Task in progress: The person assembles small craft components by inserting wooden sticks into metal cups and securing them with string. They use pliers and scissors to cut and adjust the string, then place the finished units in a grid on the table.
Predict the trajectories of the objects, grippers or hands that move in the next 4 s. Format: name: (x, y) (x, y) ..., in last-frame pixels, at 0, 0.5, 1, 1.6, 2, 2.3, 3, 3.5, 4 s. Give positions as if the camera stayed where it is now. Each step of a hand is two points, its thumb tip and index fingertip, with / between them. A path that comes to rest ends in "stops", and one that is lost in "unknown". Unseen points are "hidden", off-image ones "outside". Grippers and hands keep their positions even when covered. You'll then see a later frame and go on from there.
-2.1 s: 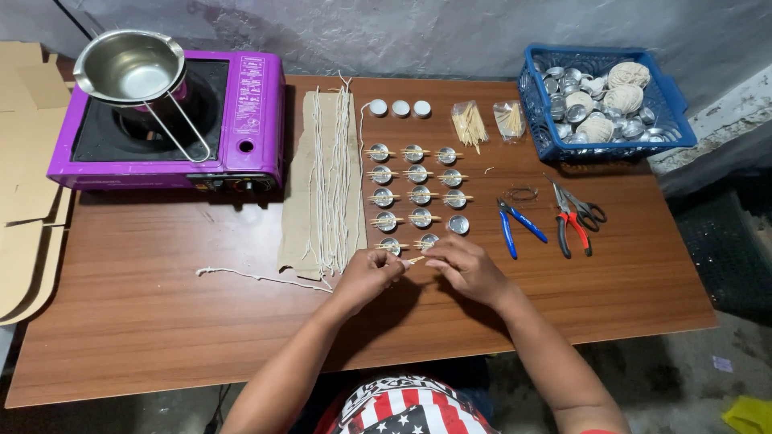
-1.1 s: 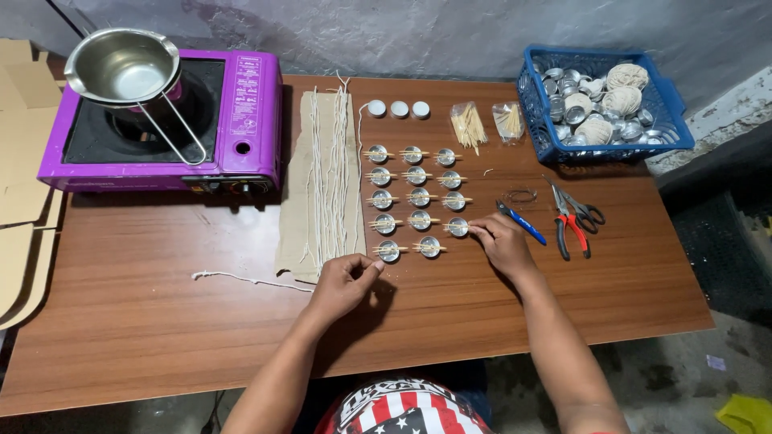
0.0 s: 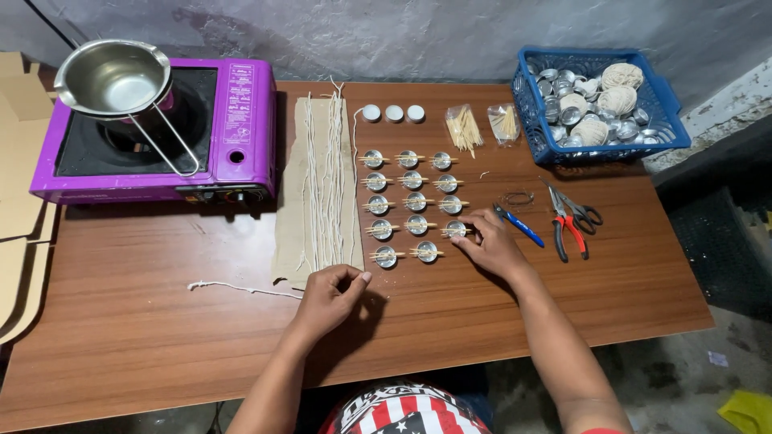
black-handled scissors: (578, 211) (578, 211) (578, 211) (578, 209) (578, 199) (604, 191) (574, 213) (584, 216) (533, 234)
long white wick string: (251, 289) (264, 291) (266, 295) (269, 295) (270, 298) (270, 294) (280, 292) (285, 296) (295, 289)
left hand: (367, 279)/(371, 284) (315, 307)/(321, 299) (325, 307)/(325, 300) (327, 307)/(326, 303) (323, 311)/(326, 306) (331, 303)/(325, 298) (346, 291)/(342, 278) (349, 283)/(344, 280) (358, 282)/(358, 279)
right hand: (456, 240)/(460, 219) (461, 239)/(466, 216) (556, 220)/(549, 211) (590, 219)/(587, 201) (588, 217)/(587, 202) (604, 208)/(613, 193) (559, 217)/(580, 205) (561, 225)/(581, 215) (513, 249)/(525, 228)

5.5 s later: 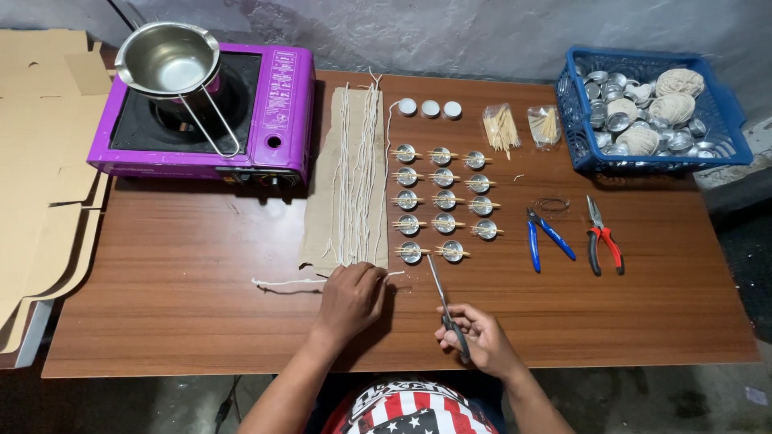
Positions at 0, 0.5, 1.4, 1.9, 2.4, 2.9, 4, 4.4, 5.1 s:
black-handled scissors: (448, 316) (418, 328) (412, 324) (413, 323) (413, 325) (414, 326) (425, 319) (441, 322) (635, 226)
long white wick string: (323, 281) (328, 288) (330, 294) (331, 294) (331, 296) (331, 297) (306, 286) (307, 284) (290, 284)
left hand: (385, 278)/(382, 277) (396, 282)/(386, 279) (390, 287)/(390, 283) (392, 292)/(391, 289) (391, 295)/(392, 290) (391, 295)/(391, 293) (366, 290)/(365, 288) (361, 290)/(368, 290) (360, 245)/(360, 236)
right hand: (446, 336)/(438, 312) (414, 344)/(411, 328) (406, 334)/(403, 322) (407, 334)/(405, 326) (409, 337)/(407, 332) (409, 338)/(407, 332) (426, 334)/(414, 295) (445, 344)/(424, 309) (627, 242)/(638, 225)

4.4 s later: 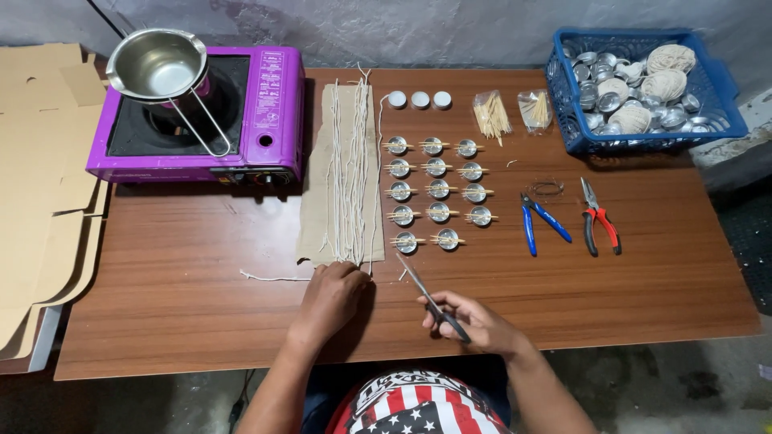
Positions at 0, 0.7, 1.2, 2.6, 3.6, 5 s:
black-handled scissors: (435, 307) (628, 204) stops
left hand: (358, 282)/(364, 281) (355, 238)/(354, 228) (354, 231)/(354, 227) (358, 198)/(356, 191) stops
right hand: (440, 329)/(420, 297) (622, 221)/(632, 204) (638, 216)/(631, 211) (496, 143)/(499, 139) (500, 136)/(498, 144) (499, 142)/(499, 138)

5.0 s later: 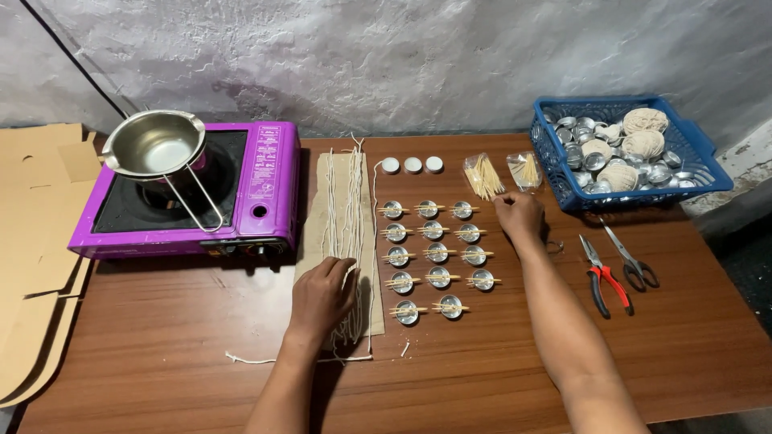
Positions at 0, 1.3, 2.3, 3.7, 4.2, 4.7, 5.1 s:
pair of wooden toothpicks: (498, 197) (501, 194) (503, 193) (408, 292) (402, 284) stops
left hand: (356, 270)/(354, 263) (355, 272)/(355, 264) (366, 273)/(363, 266) (400, 297)/(402, 292) (395, 292)/(395, 285) stops
right hand: (494, 205)/(493, 201) (506, 201)/(505, 197) (515, 197)/(510, 193) (511, 235)/(508, 233) (551, 248)/(547, 231) (554, 249)/(544, 235) (539, 248)/(534, 233)

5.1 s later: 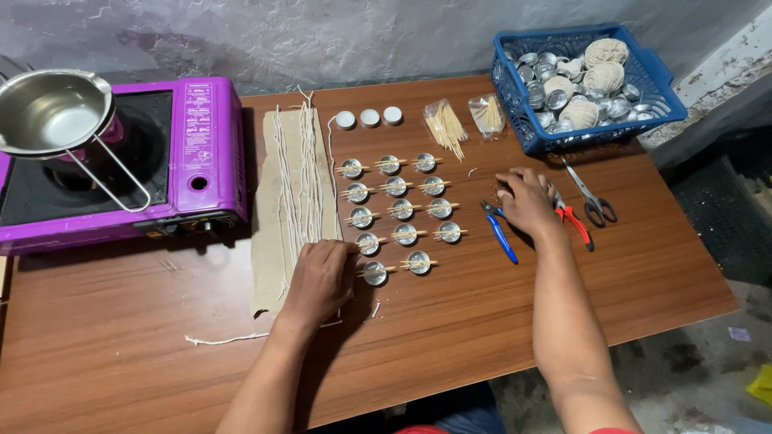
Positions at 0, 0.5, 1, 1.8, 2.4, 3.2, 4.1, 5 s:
pair of wooden toothpicks: (362, 246) (359, 245) (360, 249) (376, 267) (356, 256) (358, 259) (382, 270) (388, 266)
thin wire coil: (502, 189) (502, 185) (415, 256) (382, 287) (403, 258) (415, 257) (382, 277) (385, 274)
left hand: (355, 257)/(357, 251) (352, 252)/(353, 247) (371, 265)/(365, 251) (390, 273)/(391, 262) (365, 256)/(366, 252) (364, 257)/(364, 254) (371, 273)/(374, 272) (382, 271)/(382, 266)
right hand: (503, 194)/(497, 179) (511, 173)/(512, 164) (416, 231)/(419, 223) (399, 264)/(400, 252) (420, 233)/(421, 203) (450, 228)/(432, 224) (395, 268)/(395, 260) (399, 263)/(397, 258)

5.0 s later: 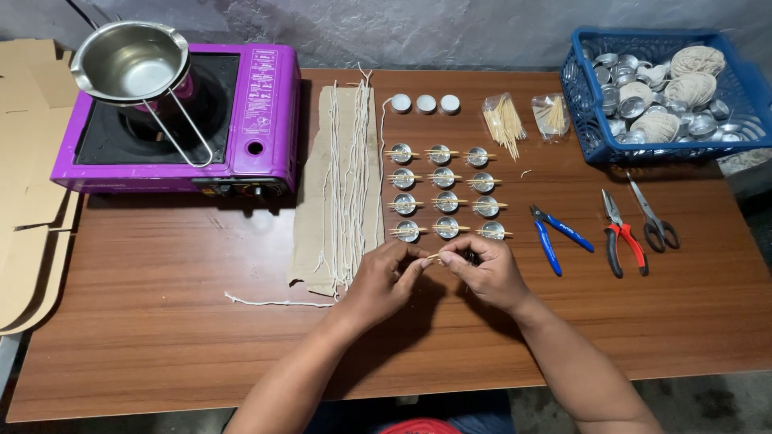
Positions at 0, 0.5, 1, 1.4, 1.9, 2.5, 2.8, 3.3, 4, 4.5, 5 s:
pair of wooden toothpicks: (432, 257) (419, 245) (424, 246) (427, 247) (431, 248) (430, 251) (431, 252) (429, 269) (427, 267) (423, 251) (424, 248)
thin wire coil: (442, 265) (417, 295) (418, 296) hidden hidden hidden hidden hidden hidden (413, 298) (413, 297)
left hand: (425, 261)/(426, 256) (417, 249)/(415, 242) (421, 252)/(419, 245) (425, 252)/(424, 248) (426, 254)/(423, 255) (426, 256)/(424, 258) (427, 257)/(426, 259) (423, 269)/(422, 272) (426, 272)/(424, 273) (424, 256)/(425, 254) (433, 260)/(433, 257)
right hand: (443, 256)/(442, 251) (437, 254)/(434, 252) (428, 264)/(423, 258) (426, 263)/(423, 259) (430, 259)/(427, 260) (431, 262)/(426, 260) (430, 263)/(427, 259) (434, 266)/(432, 263) (433, 271)/(439, 268) (429, 264)/(425, 258) (432, 266)/(427, 256)

